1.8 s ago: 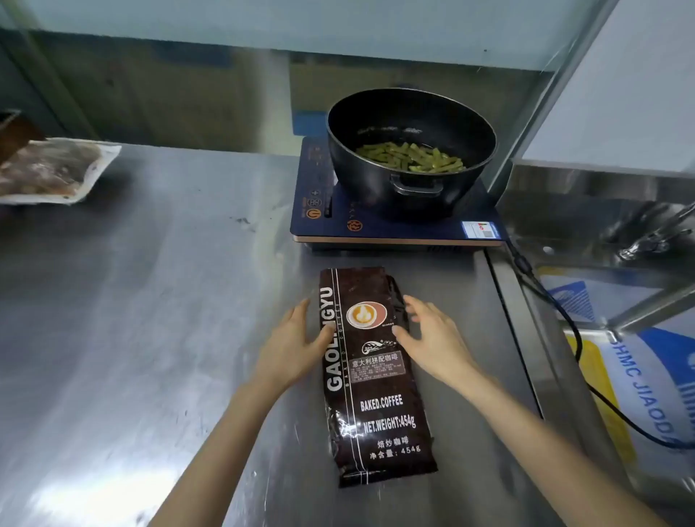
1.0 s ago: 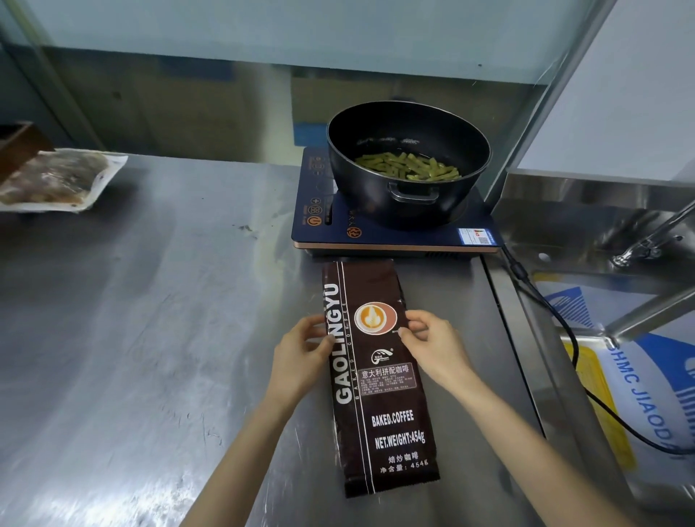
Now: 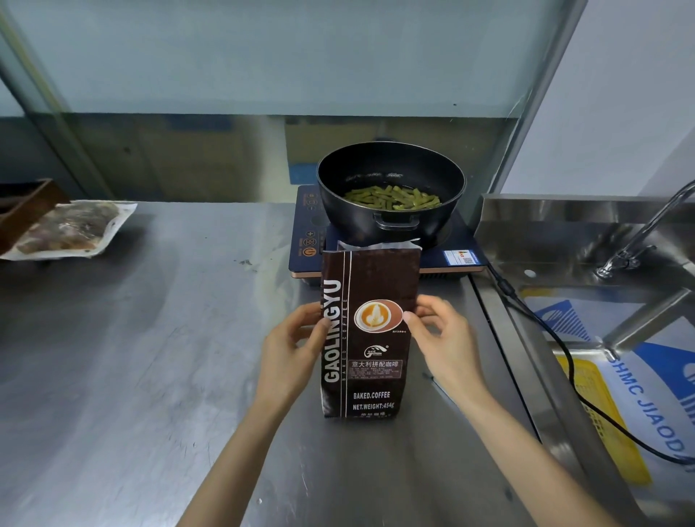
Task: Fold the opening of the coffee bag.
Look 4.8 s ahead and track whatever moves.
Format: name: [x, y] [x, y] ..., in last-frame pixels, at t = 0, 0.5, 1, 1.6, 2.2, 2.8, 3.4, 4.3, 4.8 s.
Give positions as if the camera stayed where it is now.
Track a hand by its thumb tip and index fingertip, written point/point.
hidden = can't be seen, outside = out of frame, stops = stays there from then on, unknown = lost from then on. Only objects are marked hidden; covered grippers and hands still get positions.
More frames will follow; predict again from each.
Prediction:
brown coffee bag: [368, 332] [373, 336] [376, 335] [374, 341] [370, 364] stops
left hand: [330, 317]/[339, 308] [330, 316]/[339, 304] [335, 312]/[341, 304] [331, 308]/[332, 295] [325, 314]/[342, 310] [325, 307]/[344, 306] [336, 331]/[341, 299] [337, 331]/[343, 322] [336, 333]/[341, 316]
right hand: [405, 311]/[406, 297] [411, 309]/[408, 303] [415, 313]/[413, 313] [417, 313]/[422, 311] [423, 331]/[411, 309] [429, 305]/[407, 306] [405, 337]/[406, 315] [410, 337]/[409, 322] [449, 379]/[453, 362]

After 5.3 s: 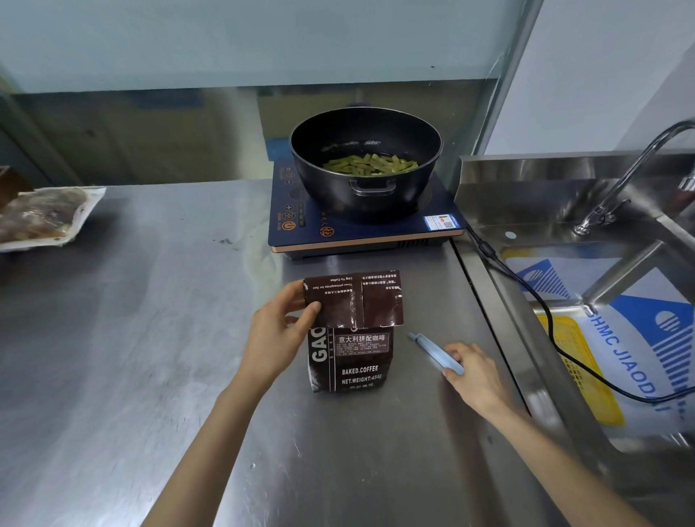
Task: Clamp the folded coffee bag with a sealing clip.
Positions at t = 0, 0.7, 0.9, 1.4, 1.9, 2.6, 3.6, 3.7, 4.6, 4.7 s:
light blue sealing clip: [446, 361] [433, 277] [406, 264] [350, 289] [339, 294] [348, 290] [387, 262] [405, 251] [348, 279] [343, 280]
left hand: [314, 301]/[318, 283] [318, 299]/[321, 274] [319, 299]/[323, 282] [319, 286]/[326, 284] [305, 277]/[324, 282] [299, 274]/[314, 273] [314, 287]/[317, 265] [315, 292]/[309, 258] [311, 305]/[305, 266] [310, 306]/[305, 265]
right hand: [448, 368]/[445, 350] [440, 292]/[435, 272] [420, 278]/[411, 256] [379, 296]/[363, 278] [366, 305]/[356, 282] [369, 301]/[362, 286] [446, 273]/[435, 267] [458, 266]/[448, 259] [401, 281]/[393, 265] [396, 281]/[388, 262]

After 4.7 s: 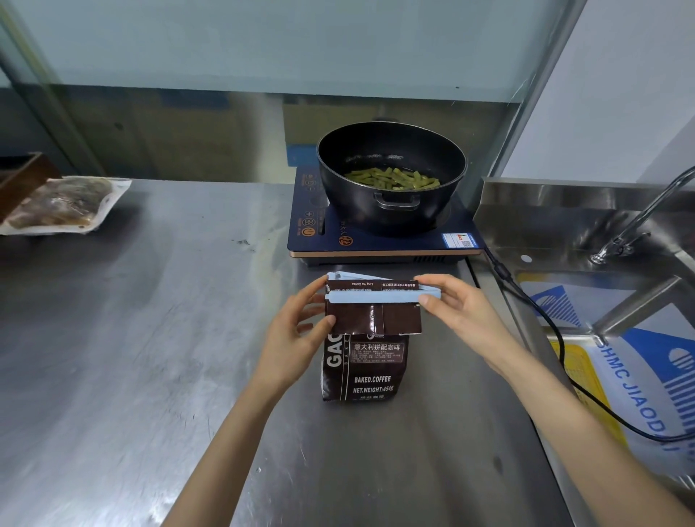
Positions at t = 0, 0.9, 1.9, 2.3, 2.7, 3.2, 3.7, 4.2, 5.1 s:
light blue sealing clip: [383, 293] [367, 294] stops
left hand: [332, 314]/[330, 274] [331, 314]/[330, 275] [323, 292]/[320, 276] [324, 292]/[323, 281] [322, 289]/[322, 278] [321, 290]/[321, 282] [321, 293]/[320, 283] [321, 294]/[318, 291] [321, 302]/[319, 285]
right hand: [418, 296]/[412, 277] [403, 294]/[396, 274] [404, 295]/[396, 279] [405, 296]/[397, 280] [405, 298]/[399, 283] [378, 273]/[378, 241] [330, 291]/[325, 272] [330, 289]/[323, 273] [385, 291]/[392, 258]

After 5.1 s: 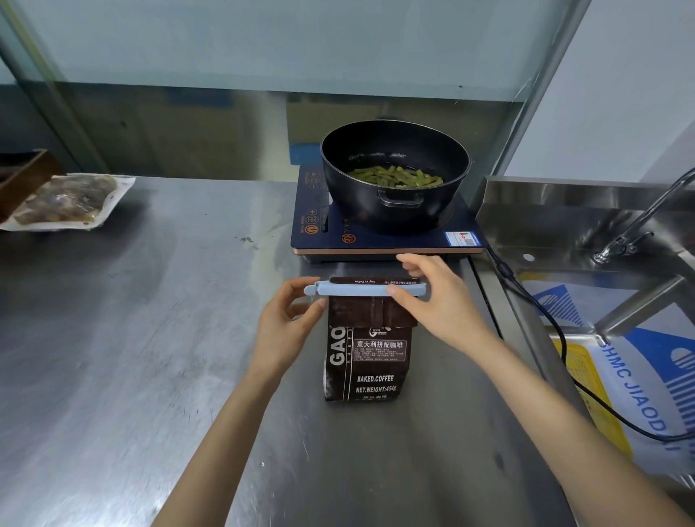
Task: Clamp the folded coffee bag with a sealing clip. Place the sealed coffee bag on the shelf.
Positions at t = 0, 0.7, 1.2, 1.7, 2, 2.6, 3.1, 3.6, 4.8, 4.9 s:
brown coffee bag: [369, 340] [369, 337] [369, 341] [379, 356] [422, 367] outside outside hidden hidden hidden
light blue sealing clip: [366, 289] [363, 285] [364, 289] [380, 295] [434, 298] outside outside hidden hidden hidden
left hand: [325, 298]/[323, 281] [326, 301]/[320, 275] [336, 347]/[339, 343] [341, 352]/[343, 349] [387, 355]/[392, 354] outside outside unknown
right hand: [389, 287]/[396, 255] [395, 340]/[403, 342] [397, 344]/[401, 346] [412, 359]/[410, 354] [466, 378]/[462, 367] outside outside unknown

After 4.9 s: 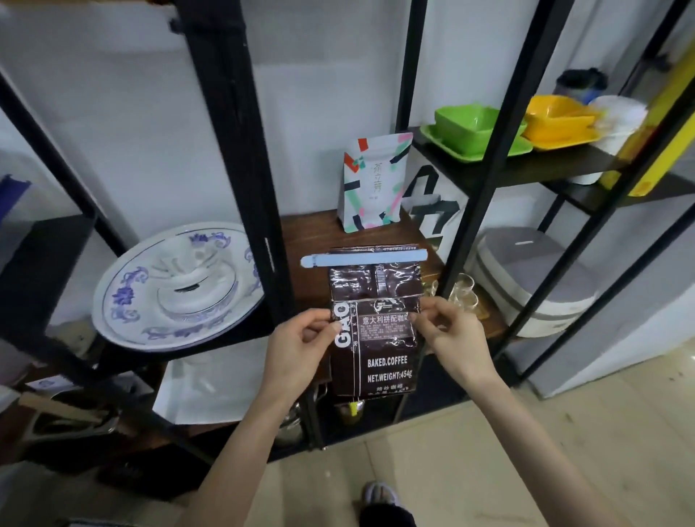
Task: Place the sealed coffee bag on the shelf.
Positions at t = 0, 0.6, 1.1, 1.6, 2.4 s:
brown coffee bag: [375, 323] [401, 243] [389, 214] [390, 186] [386, 190]
light blue sealing clip: [365, 259] [390, 194] [379, 168] [380, 145] [376, 148]
left hand: [339, 322]/[340, 313] [372, 245]/[369, 238] [366, 213]/[357, 205] [369, 189]/[359, 184] [367, 193]/[358, 186]
right hand: [412, 310]/[412, 299] [428, 234]/[425, 228] [414, 204]/[409, 198] [414, 179]/[411, 173] [407, 183]/[406, 180]

